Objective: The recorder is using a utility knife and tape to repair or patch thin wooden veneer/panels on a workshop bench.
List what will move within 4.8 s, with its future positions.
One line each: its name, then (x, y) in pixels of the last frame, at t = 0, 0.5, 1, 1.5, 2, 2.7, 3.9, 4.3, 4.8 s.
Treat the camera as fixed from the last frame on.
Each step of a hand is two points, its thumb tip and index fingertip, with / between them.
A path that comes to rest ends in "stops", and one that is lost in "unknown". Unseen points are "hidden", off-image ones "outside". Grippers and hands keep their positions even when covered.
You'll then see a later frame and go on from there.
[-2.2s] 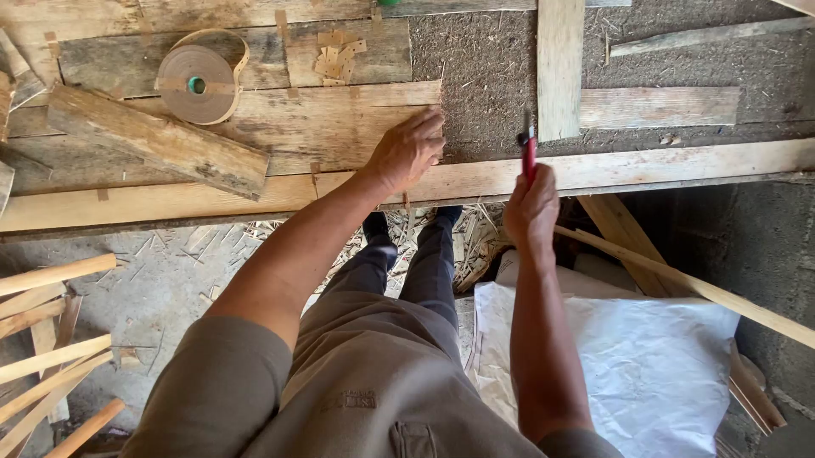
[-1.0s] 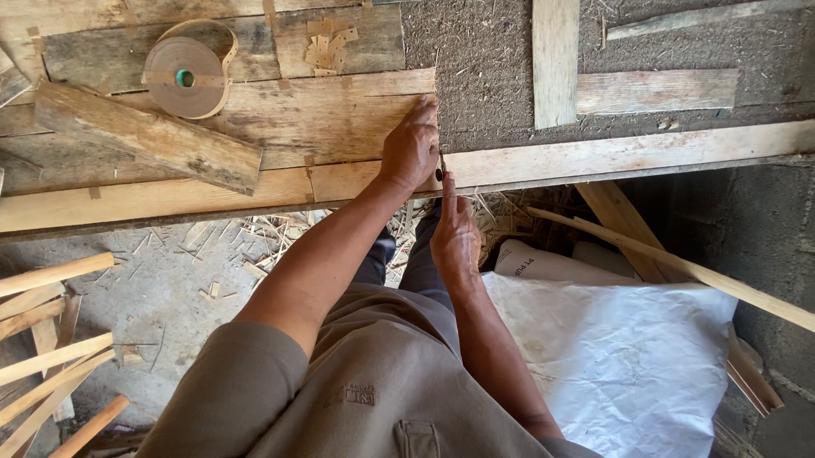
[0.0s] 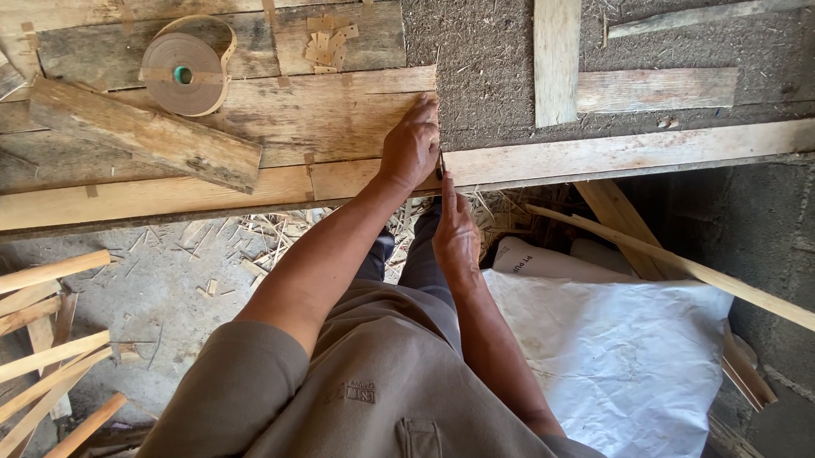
red utility knife: (444, 181) (451, 181) (442, 179) (438, 180) (469, 175) (439, 103) (435, 132) (448, 156) (538, 186)
left hand: (430, 135)/(431, 149) (428, 140)/(432, 146) (429, 135)/(430, 146) (426, 139)/(429, 144) (426, 141)/(429, 144) (424, 130)/(428, 82) (426, 137)/(426, 89) (426, 139)/(422, 86) (483, 179)/(493, 123)
right hand: (450, 216)/(453, 174) (455, 211)/(455, 172) (445, 214)/(450, 173) (447, 219)/(449, 172) (469, 199)/(486, 162) (452, 121)/(449, 86) (454, 162)/(447, 120) (455, 177)/(456, 143) (523, 207)/(549, 180)

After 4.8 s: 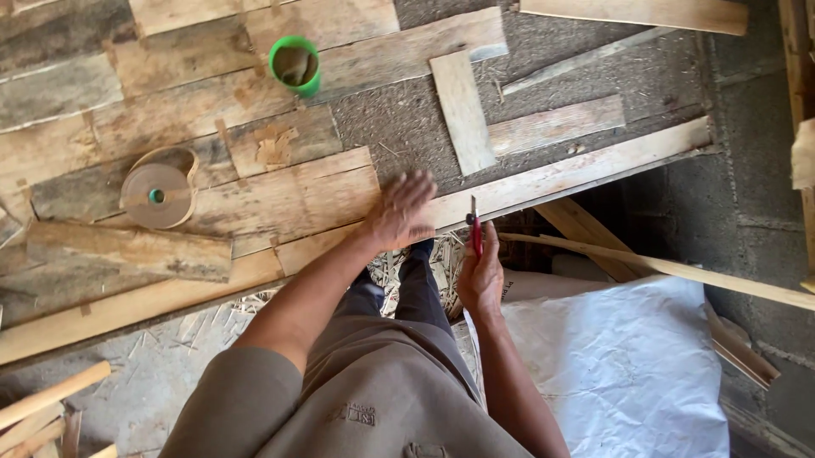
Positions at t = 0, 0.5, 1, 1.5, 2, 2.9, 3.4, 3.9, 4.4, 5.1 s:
red utility knife: (475, 233) (523, 189) (502, 120) (504, 108) (564, 61) (498, 105) (529, 124) stops
wide stained veneer piece: hidden hidden hidden hidden hidden hidden hidden (27, 291) outside (86, 256)
short pale veneer piece: (461, 112) (461, 112) (461, 112) (486, 118) (531, 74) (659, 96) stops
left hand: (433, 231)/(432, 181) (396, 281)/(371, 239) (397, 299)/(360, 267) (407, 299)/(358, 272) (404, 302)/(349, 278) (351, 309)/(331, 303) (122, 318)/(117, 317) (62, 303)/(52, 305) (3, 419)/outside (136, 345)/(120, 350)
right hand: (472, 250)/(490, 223) (529, 207)/(545, 191) (507, 154)/(522, 124) (479, 156)/(524, 111) (526, 114)/(583, 74) (479, 171)/(482, 133) (469, 206)/(461, 174) (471, 211)/(469, 182) (465, 211)/(469, 181) (458, 217)/(460, 185)

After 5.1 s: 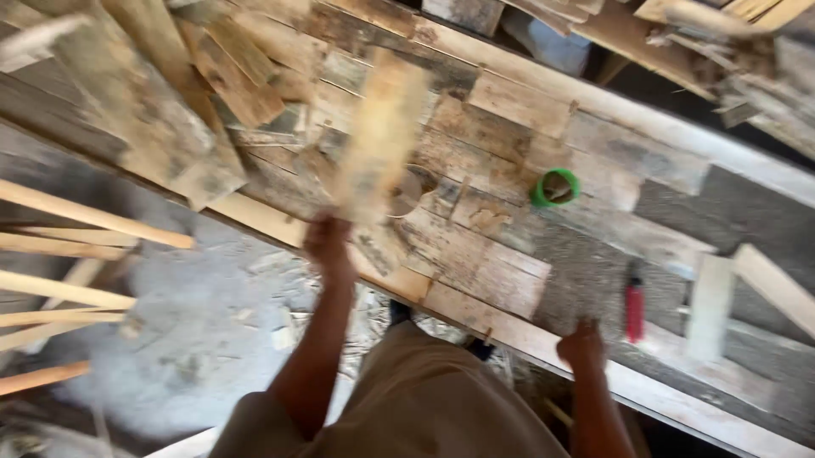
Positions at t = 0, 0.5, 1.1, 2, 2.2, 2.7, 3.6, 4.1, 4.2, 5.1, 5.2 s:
red utility knife: (634, 305) (634, 305) (634, 305) (634, 305) (634, 305) (634, 305) (634, 305) (634, 305) (634, 305) (655, 327) (675, 333)
wide stained veneer piece: (379, 137) (732, 274) (713, 299) (694, 329) (691, 319) (699, 303) (619, 326) (656, 380) (650, 388) (556, 263) (573, 264)
left hand: (335, 205)/(327, 200) (597, 304)/(593, 292) (623, 330)/(618, 318) (661, 367)/(662, 359) (602, 348)/(601, 344) (591, 370)/(574, 354) (604, 285)/(603, 270) (618, 327)/(619, 319) (614, 330)/(616, 324) (501, 264)/(497, 265) (518, 264)/(513, 265)
right hand: (554, 332)/(572, 311) (627, 374)/(653, 336) (705, 343)/(696, 335) (690, 368)/(686, 357) (687, 365)/(688, 353) (681, 343)/(686, 336) (641, 361)/(634, 345) (685, 323)/(673, 311) (679, 327)/(666, 322) (674, 347)/(680, 341) (676, 343)/(688, 337)

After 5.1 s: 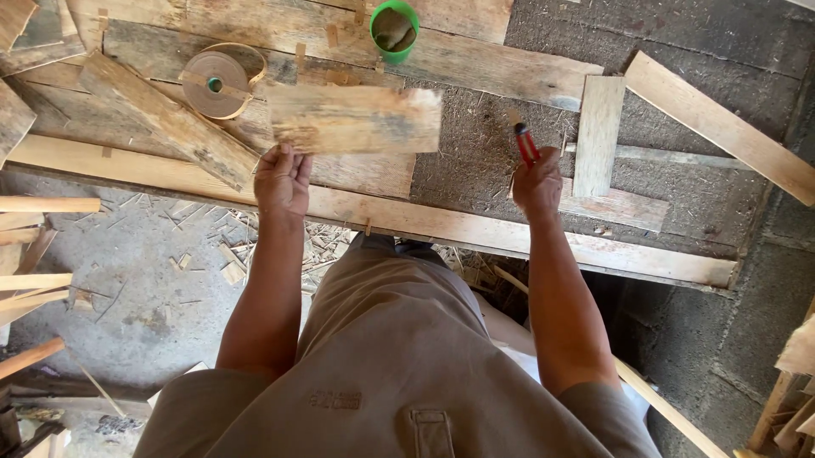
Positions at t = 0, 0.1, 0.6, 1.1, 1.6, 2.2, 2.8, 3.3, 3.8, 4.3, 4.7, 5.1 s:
red utility knife: (527, 148) (542, 149) (556, 143) (571, 134) (560, 132) (556, 137) (550, 136) (560, 139) (479, 107) (443, 89) (438, 80) (438, 80)
wide stained veneer piece: (357, 120) (372, 115) (464, 106) (485, 102) (475, 101) (472, 104) (470, 103) stops
left hand: (286, 142)/(284, 146) (302, 137)/(300, 139) (387, 121)/(388, 123) (395, 156)/(397, 128) (409, 158)/(398, 121) stops
right hand: (526, 167)/(534, 159) (522, 164)/(537, 154) (522, 139)/(521, 143) (540, 131)/(535, 140) (531, 129)/(533, 136) (527, 134)/(526, 142) (523, 133)/(526, 139) (535, 142)/(537, 145) (481, 113)/(494, 113) (463, 96)/(456, 91) (461, 89)/(449, 78) (466, 92)/(452, 80)

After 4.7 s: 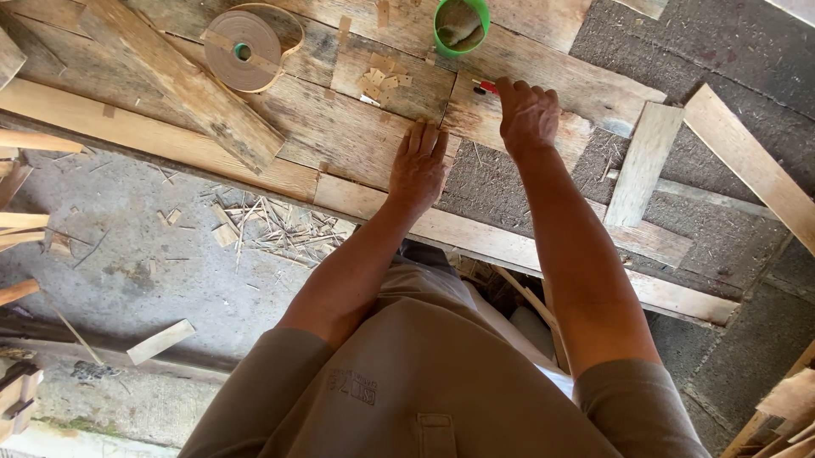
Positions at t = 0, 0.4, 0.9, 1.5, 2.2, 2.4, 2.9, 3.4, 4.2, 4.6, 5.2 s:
red utility knife: (490, 88) (490, 87) (490, 87) (489, 88) (478, 91) (482, 88) (508, 104) (611, 108) (582, 113) stops
wide stained veneer piece: (514, 121) (516, 120) (516, 119) (515, 121) (512, 122) (512, 122) (515, 130) (546, 138) (540, 142) stops
left hand: (445, 167)/(441, 127) (446, 168)/(442, 126) (447, 168)/(441, 125) (445, 169)/(441, 127) (443, 171)/(437, 129) (454, 166)/(439, 145) (486, 148)/(486, 147) (527, 101)/(522, 104) (507, 214)/(532, 173) stops
right hand: (514, 103)/(504, 89) (517, 106)/(505, 90) (516, 106)/(506, 90) (515, 104)/(502, 90) (495, 104)/(494, 87) (501, 106)/(496, 88) (528, 123)/(523, 107) (608, 127)/(631, 88) (581, 142)/(594, 107) (579, 155)/(594, 107) (576, 155)/(591, 113)

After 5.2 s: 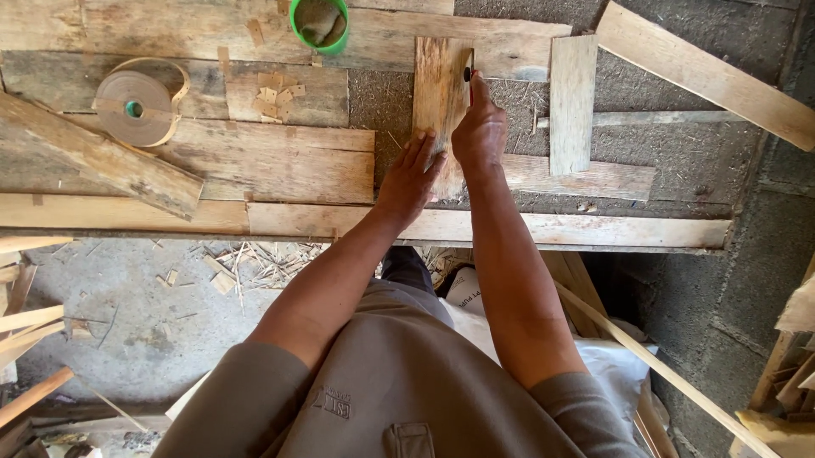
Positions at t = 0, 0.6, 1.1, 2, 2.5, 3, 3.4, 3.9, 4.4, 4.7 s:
red utility knife: (471, 80) (469, 93) (468, 104) (464, 122) (463, 130) (463, 139) (464, 142) (464, 146) (464, 167) (463, 181)
right hand: (482, 118)/(481, 71) (481, 129)/(478, 87) (481, 141)/(475, 98) (473, 157)/(471, 118) (473, 169)/(469, 129) (471, 172)/(470, 137) (470, 173)/(469, 141) (470, 179)/(469, 146) (470, 192)/(469, 161) (467, 208)/(467, 178)

